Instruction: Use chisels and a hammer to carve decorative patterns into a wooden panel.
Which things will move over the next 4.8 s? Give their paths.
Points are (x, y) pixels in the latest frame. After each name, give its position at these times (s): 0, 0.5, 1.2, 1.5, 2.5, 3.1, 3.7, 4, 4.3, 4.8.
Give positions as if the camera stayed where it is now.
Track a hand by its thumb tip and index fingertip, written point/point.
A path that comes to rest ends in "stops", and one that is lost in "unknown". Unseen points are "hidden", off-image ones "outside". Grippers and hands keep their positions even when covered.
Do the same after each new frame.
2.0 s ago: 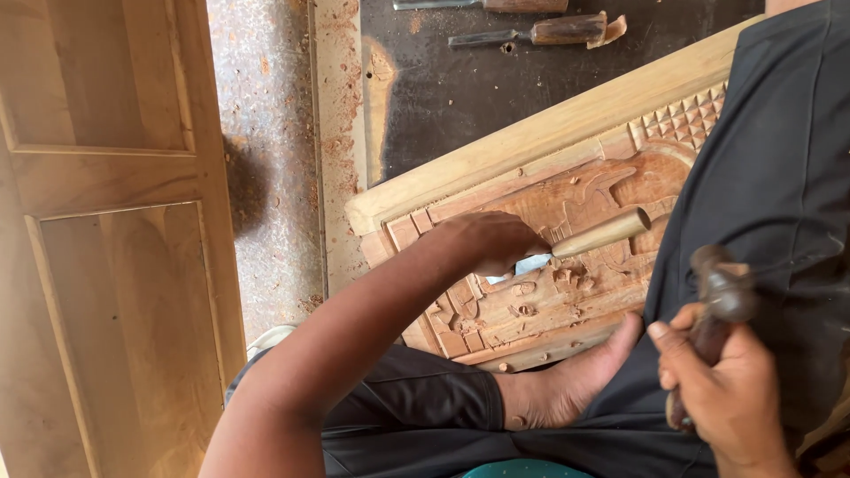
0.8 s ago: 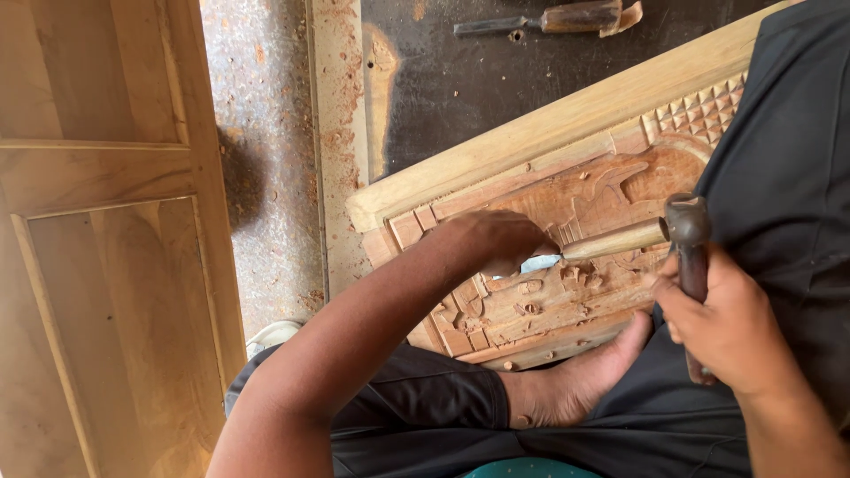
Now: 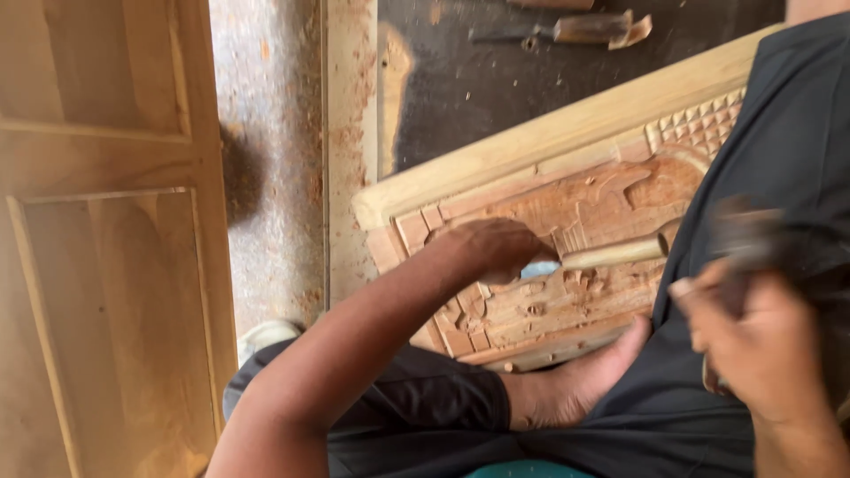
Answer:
flat chisel with pale wooden handle: (579, 259) (576, 272) (570, 271) (568, 276) (548, 264) (588, 268) (583, 268) (579, 269) (583, 265) (578, 258)
ball-peen hammer with dark handle: (733, 285) (686, 298) (704, 312) (680, 307) (713, 365) (755, 330) (735, 320) (728, 319) (723, 314) (696, 279)
left hand: (517, 261)/(565, 260) (532, 272)/(561, 262) (515, 269)/(556, 266) (513, 275)/(553, 277) (528, 283)/(518, 283) (523, 285)/(571, 271) (525, 279)/(568, 274) (520, 281)/(564, 274) (521, 270)/(562, 262) (522, 279)/(558, 276)
right hand: (681, 289)/(700, 291) (651, 310)/(667, 308) (655, 314)/(679, 326) (636, 322)/(661, 297) (661, 362)/(672, 362) (697, 321)/(718, 322) (679, 309)/(701, 307) (671, 312)/(691, 309) (673, 305)/(693, 310) (647, 291)/(662, 290)

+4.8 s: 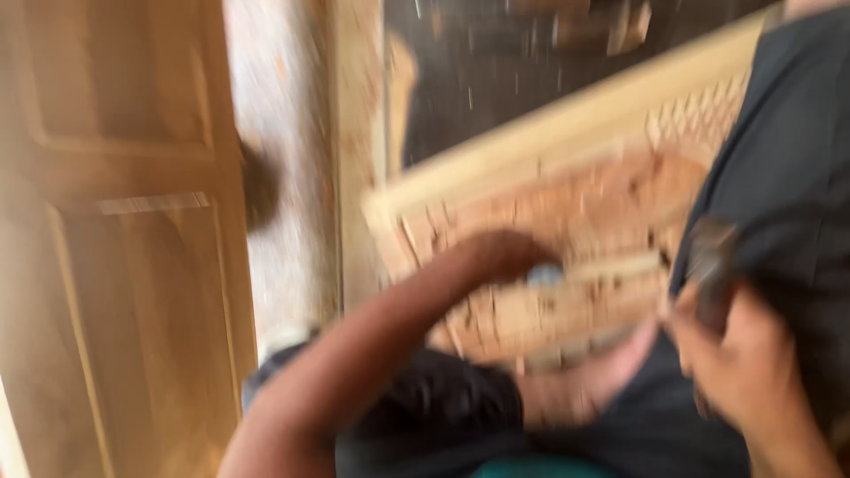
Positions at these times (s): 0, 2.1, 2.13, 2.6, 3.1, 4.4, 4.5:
flat chisel with pale wooden handle: (584, 268) hidden hidden hidden hidden (612, 284) (609, 280)
ball-peen hammer with dark handle: (711, 303) hidden hidden hidden hidden outside outside

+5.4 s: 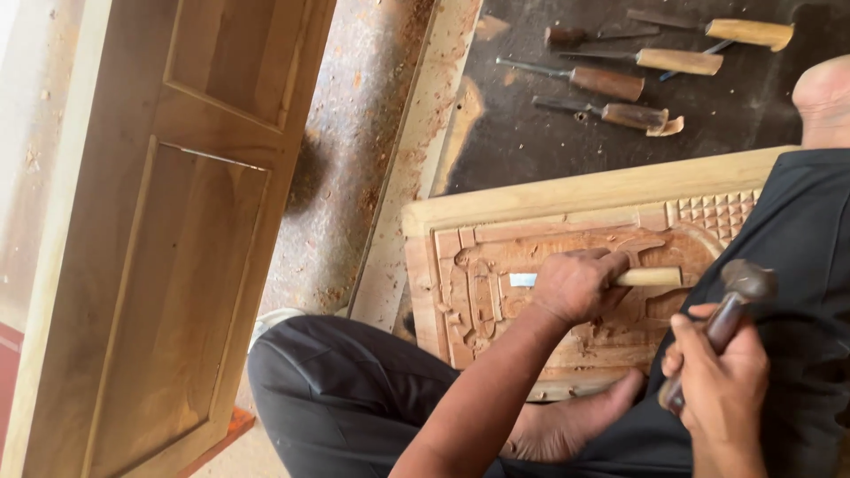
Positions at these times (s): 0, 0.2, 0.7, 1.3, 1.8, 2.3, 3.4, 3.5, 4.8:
flat chisel with pale wooden handle: (598, 278) (592, 277) (596, 276) (588, 275) (576, 282) (592, 329) (595, 291) (596, 290) (577, 300)
ball-peen hammer with dark handle: (719, 327) (695, 334) (712, 333) (683, 328) (691, 332) (724, 354) (722, 341) (733, 346) (673, 363)
left hand: (627, 286)/(614, 270) (623, 287)/(614, 269) (621, 290)/(610, 277) (607, 287)/(593, 275) (595, 285)/(582, 279) (624, 320)/(610, 314) (622, 294)/(611, 282) (622, 296)/(608, 286) (597, 301)/(587, 290)
right hand: (665, 318)/(684, 311) (657, 324)/(673, 317) (667, 327)/(683, 324) (652, 325)/(670, 319) (638, 329)/(650, 327) (672, 344)/(687, 336) (671, 332)/(688, 326) (668, 335)/(680, 333) (635, 356)/(648, 353)

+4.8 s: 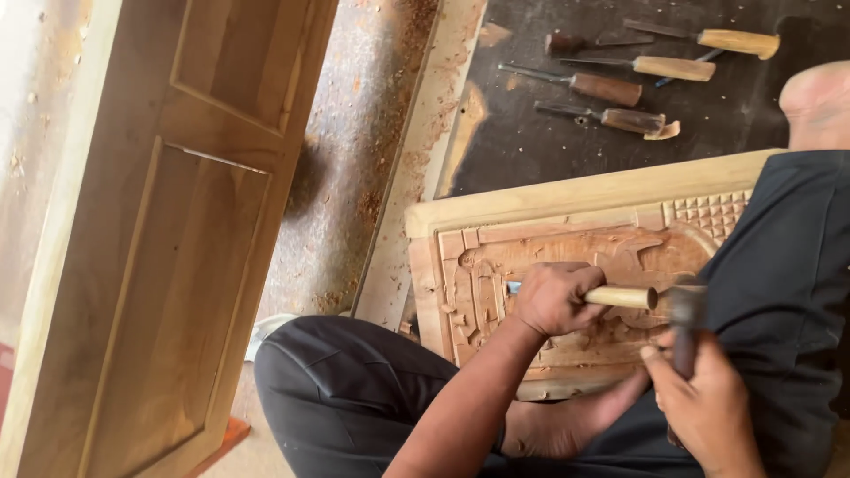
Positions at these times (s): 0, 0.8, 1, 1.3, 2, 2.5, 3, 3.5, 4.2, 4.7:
flat chisel with pale wooden handle: (587, 293) (607, 310) (604, 298) (602, 291) (598, 288) (595, 290) (590, 291) (590, 290) (583, 292) (570, 297)
ball-peen hammer with dark handle: (683, 352) (742, 380) (743, 374) (753, 364) (701, 339) (746, 347) (696, 343) (686, 342) (720, 343) (673, 340)
left hand: (607, 294)/(597, 283) (637, 312)/(627, 300) (632, 304)/(621, 291) (634, 298)/(620, 282) (623, 294)/(609, 282) (621, 296)/(608, 285) (613, 292)/(602, 283) (613, 295)/(601, 284) (603, 295)/(590, 287) (594, 292)/(579, 291)
right hand: (645, 346)/(657, 343) (688, 367)/(709, 362) (691, 363)/(713, 360) (700, 351)/(723, 349) (658, 330)/(676, 327) (672, 332)/(694, 328) (655, 332)/(671, 330) (649, 337)/(662, 334) (662, 329)/(685, 324) (626, 335)/(638, 333)

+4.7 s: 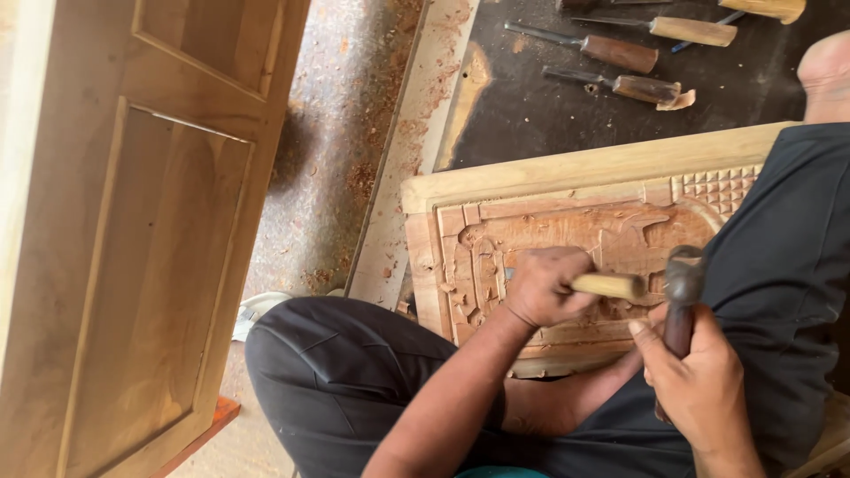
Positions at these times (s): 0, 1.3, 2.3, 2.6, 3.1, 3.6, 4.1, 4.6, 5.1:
flat chisel with pale wooden handle: (576, 281) (674, 404) (598, 380) (553, 379) (528, 309) (452, 198) (440, 196) (474, 175) (471, 181)
ball-peen hammer with dark handle: (679, 323) (645, 294) stops
left hand: (603, 276)/(586, 275) (527, 346)/(570, 318) (529, 360)/(526, 328) (499, 342)/(504, 319) (494, 289)/(508, 280) (484, 222)/(486, 211) (478, 221)/(470, 217) (494, 204)/(481, 199) (498, 209)/(485, 209)
right hand: (636, 321)/(648, 319) (677, 381)/(651, 358) (593, 367)/(578, 345) (547, 367)/(537, 339) (522, 317)/(522, 298) (616, 287)/(592, 284) (561, 235)/(546, 231) (487, 150)/(477, 139) (445, 91)/(440, 80)

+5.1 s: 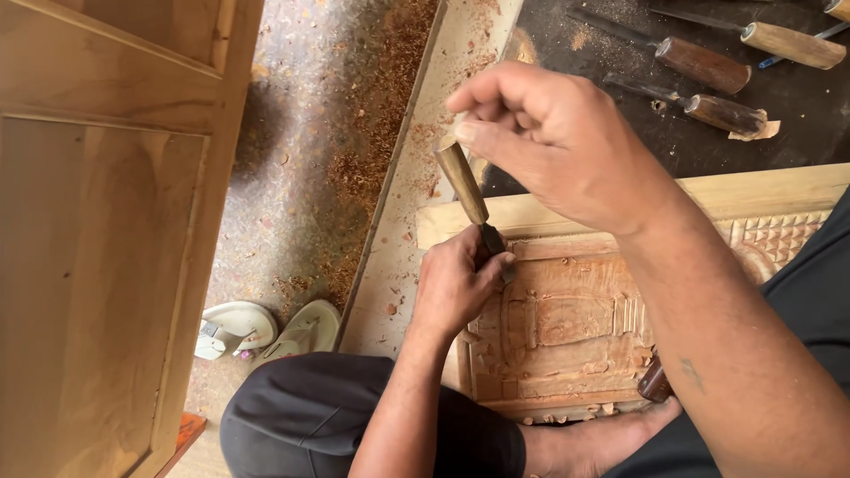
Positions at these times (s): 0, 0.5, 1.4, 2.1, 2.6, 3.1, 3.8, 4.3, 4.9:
flat chisel with pale wooden handle: (478, 216) (481, 217) (485, 217) (487, 215) (490, 223) (492, 217) (492, 218) (492, 221) (491, 228)
right hand: (465, 133)/(457, 111) (437, 127)/(434, 105) (392, 60)/(401, 59) (354, 50)/(391, 88) (377, 154)/(434, 198) (370, 156)/(428, 187) (396, 67)/(425, 124) (405, 112)/(450, 157) (414, 145)/(441, 177)

